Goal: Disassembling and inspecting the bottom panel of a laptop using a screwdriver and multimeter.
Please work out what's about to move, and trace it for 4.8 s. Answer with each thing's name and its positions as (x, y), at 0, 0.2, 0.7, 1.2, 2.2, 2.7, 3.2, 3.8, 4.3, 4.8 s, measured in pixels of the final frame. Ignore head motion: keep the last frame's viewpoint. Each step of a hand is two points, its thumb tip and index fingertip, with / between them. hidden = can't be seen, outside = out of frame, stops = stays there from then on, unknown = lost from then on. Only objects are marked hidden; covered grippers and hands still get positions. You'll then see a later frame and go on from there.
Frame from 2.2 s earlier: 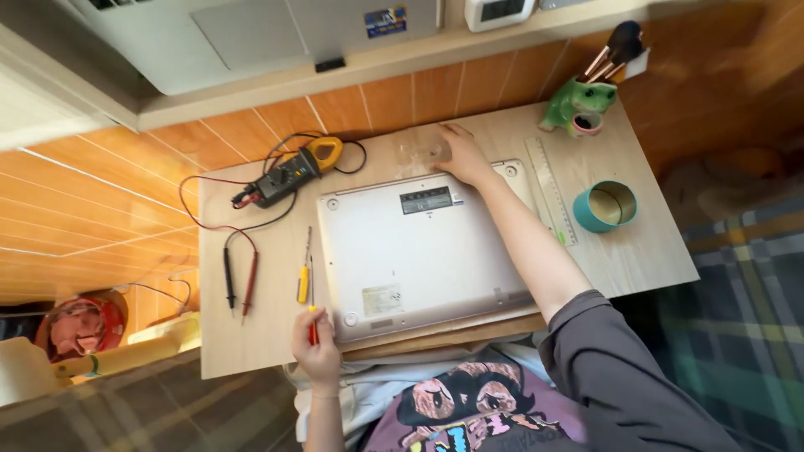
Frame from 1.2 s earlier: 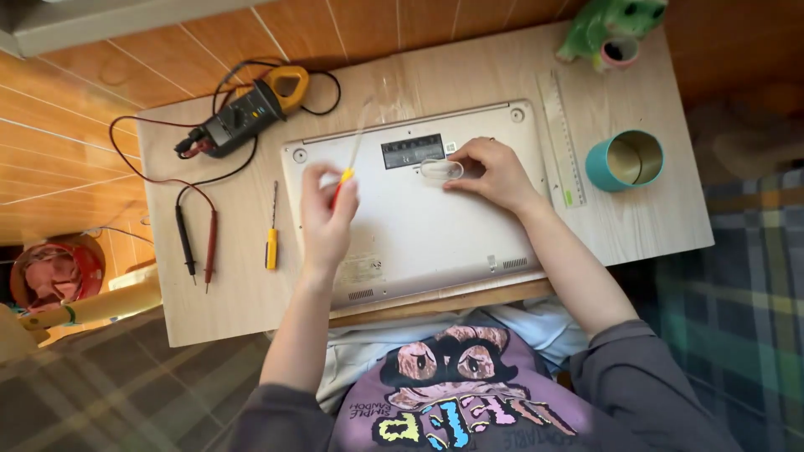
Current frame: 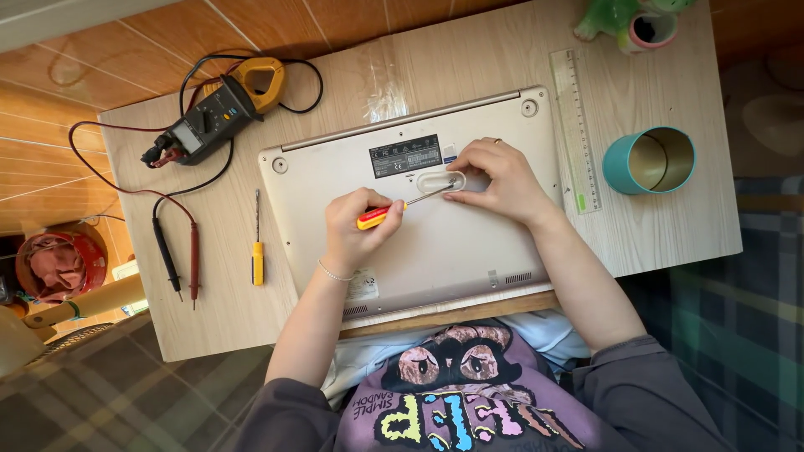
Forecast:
red and yellow screwdriver: (401, 207) (397, 206) (385, 200) (374, 195) (381, 206) (381, 204) (362, 195) (341, 181) stops
small clear plastic screw container: (441, 182) (441, 182) (444, 181) (445, 183) (443, 181) (442, 180) (440, 183) (443, 63) (426, 67) (426, 67)
left hand: (400, 203)/(382, 210) (394, 197)/(378, 207) (378, 191)/(367, 204) (363, 185)/(355, 199) (373, 194)/(356, 212) (373, 195)/(359, 211) (348, 183)/(335, 193) (326, 169)/(318, 182) (325, 166)/(318, 180) (329, 162)/(322, 178)
right hand: (447, 197)/(456, 173) (447, 196)/(455, 172) (448, 195)/(456, 170) (451, 196)/(457, 171) (449, 195)/(457, 170) (448, 195)/(455, 170) (447, 196)/(451, 171) (437, 81)/(439, 52) (453, 122)/(459, 82) (485, 294)/(492, 242)

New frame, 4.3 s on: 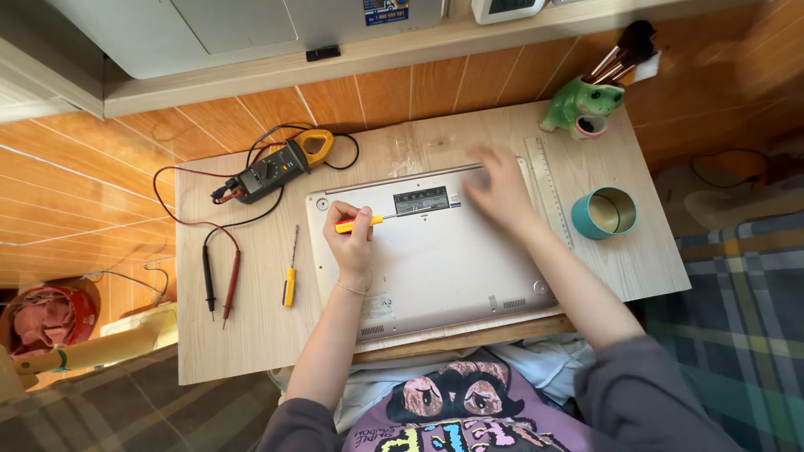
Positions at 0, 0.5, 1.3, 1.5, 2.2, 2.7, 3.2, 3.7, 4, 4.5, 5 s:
red and yellow screwdriver: (376, 220) (380, 216) (436, 244) (467, 259) (498, 275) (516, 275) (521, 276) (520, 276) (490, 267) (430, 266) (394, 273)
tiny dark screw: hidden hidden (503, 243) (531, 265) (552, 283) (562, 286) (565, 288) (561, 288) hidden hidden hidden
left hand: (366, 208)/(358, 220) (372, 204)/(364, 217) (421, 231)/(408, 240) (456, 243)/(443, 251) (491, 261)/(477, 266) (513, 263)/(497, 267) (522, 264)/(504, 268) (521, 265)/(503, 269) (486, 255)/(471, 261) (419, 252)/(406, 265) (378, 260)/(367, 273)
right hand: (466, 183)/(471, 155) (495, 332)/(500, 283) (507, 316)/(515, 275) (572, 292)/(574, 281) (593, 282)/(591, 272) (574, 301)/(575, 291) (567, 305)/(568, 295) (562, 307)/(560, 292) (556, 302)/(561, 293) stops

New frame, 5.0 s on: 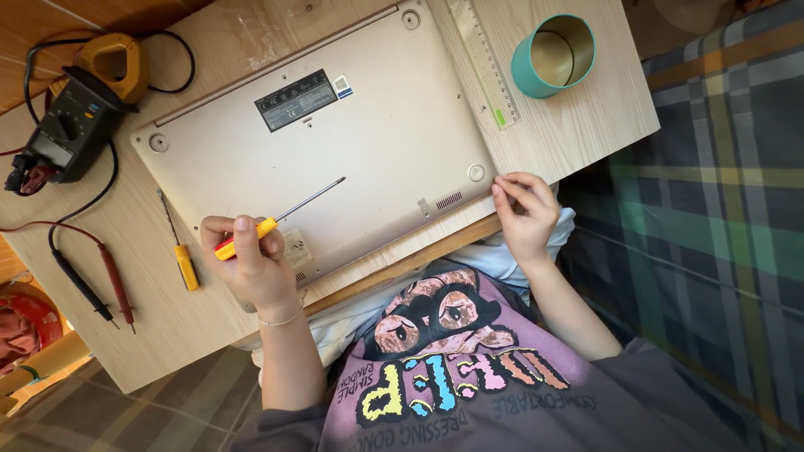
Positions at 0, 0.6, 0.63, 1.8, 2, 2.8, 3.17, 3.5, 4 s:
red and yellow screwdriver: (273, 222) (267, 228) (267, 228) (311, 209) (393, 192) (477, 172) hidden hidden hidden
left hand: (240, 216)/(239, 233) (233, 223)/(234, 239) (233, 223)/(233, 239) (276, 200)/(266, 215) (393, 194)/(379, 187) (486, 167)/(465, 169) (496, 166)/(474, 164) (501, 177)/(501, 160) (505, 181)/(505, 175)

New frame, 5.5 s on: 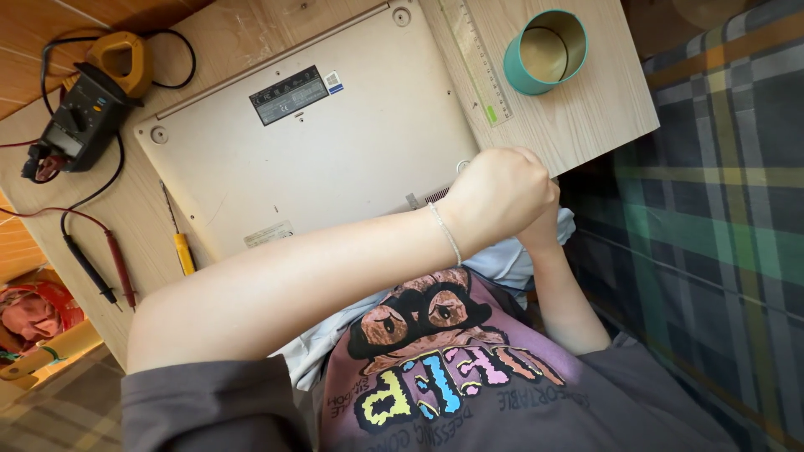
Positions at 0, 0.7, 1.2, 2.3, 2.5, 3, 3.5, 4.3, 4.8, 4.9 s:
left hand: (525, 197)/(517, 192) (530, 199)/(527, 186) (532, 191)/(525, 181) (542, 205)/(538, 197) (530, 192)/(521, 183) (545, 216)/(550, 205) (539, 224)/(545, 201) (532, 195)/(532, 182) (537, 184)/(535, 182) (533, 191)/(530, 186)
right hand: (499, 192)/(511, 179) (497, 192)/(515, 162) (494, 193)/(511, 165) (494, 194)/(512, 161) (493, 194)/(520, 158) (498, 193)/(506, 169) (487, 187)/(493, 172) (503, 181)/(509, 171) stops

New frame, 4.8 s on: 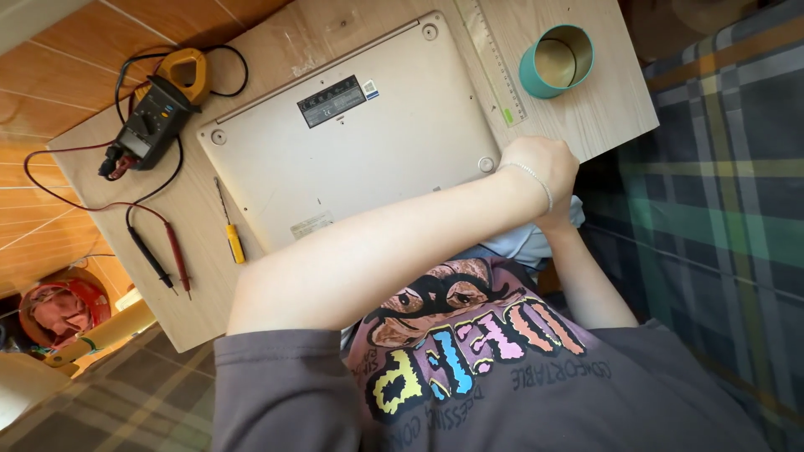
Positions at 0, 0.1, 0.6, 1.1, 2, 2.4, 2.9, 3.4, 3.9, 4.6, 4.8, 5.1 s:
red and yellow screwdriver: hidden hidden hidden hidden hidden hidden hidden hidden (203, 234) (230, 264) (248, 240) (258, 239)
left hand: (555, 179)/(553, 178) (550, 186)/(548, 182) (547, 187)/(556, 170) (543, 168)/(539, 166) (555, 195)/(545, 193) (557, 154)/(543, 144) (557, 171)/(555, 170) (545, 174)/(542, 172) (207, 246)/(194, 243) (234, 269)/(246, 259) (250, 243)/(254, 239) (266, 238)/(252, 236)
right hand: (515, 188)/(532, 161) (518, 186)/(529, 165) (531, 174)/(542, 160) (523, 170)/(534, 163) (521, 171)/(535, 159) (539, 176)/(536, 153) (520, 178)/(546, 154) (519, 189)/(527, 165) (504, 180)/(507, 166) (496, 122)/(509, 86) (463, 85)/(488, 36) (466, 63)/(479, 33)

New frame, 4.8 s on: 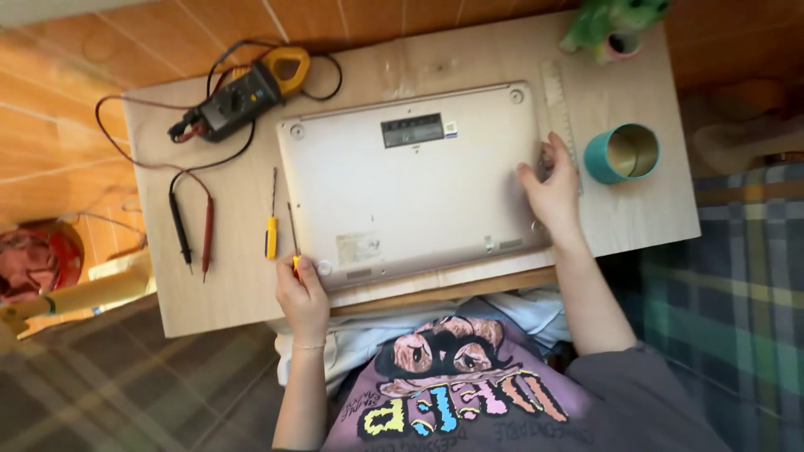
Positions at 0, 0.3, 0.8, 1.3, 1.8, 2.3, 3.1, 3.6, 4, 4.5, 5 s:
red and yellow screwdriver: (297, 256) (304, 258) (294, 268) (305, 265) (282, 281) (284, 293) (269, 179) (253, 298) (297, 269) (372, 283) (388, 309)
small clear plastic screw container: (436, 68) (436, 68) (436, 68) (436, 68) (436, 68) (436, 68) (436, 68) (441, 68) (436, 117) (446, 233) (440, 247)
silver laptop: (416, 185) (412, 183) (409, 179) (421, 186) (403, 187) (397, 189) (396, 191) (406, 182) stops
left hand: (300, 259)/(300, 257) (314, 259)/(299, 254) (306, 261)/(296, 265) (310, 259)/(300, 263) (307, 281)/(295, 286) (305, 290)/(293, 310) (284, 184)/(273, 176) (269, 286)/(266, 297) (298, 281)/(284, 268) (364, 293)/(344, 277) (390, 323)/(370, 308)
right hand: (523, 167)/(552, 135) (526, 151)/(538, 130) (516, 147)/(530, 127) (525, 151)/(540, 139) (468, 192)/(500, 153) (354, 292)/(332, 252) (350, 297)/(342, 258) (440, 86)/(441, 42) (432, 130)/(437, 107) (444, 238)/(458, 215) (435, 249)/(449, 230)

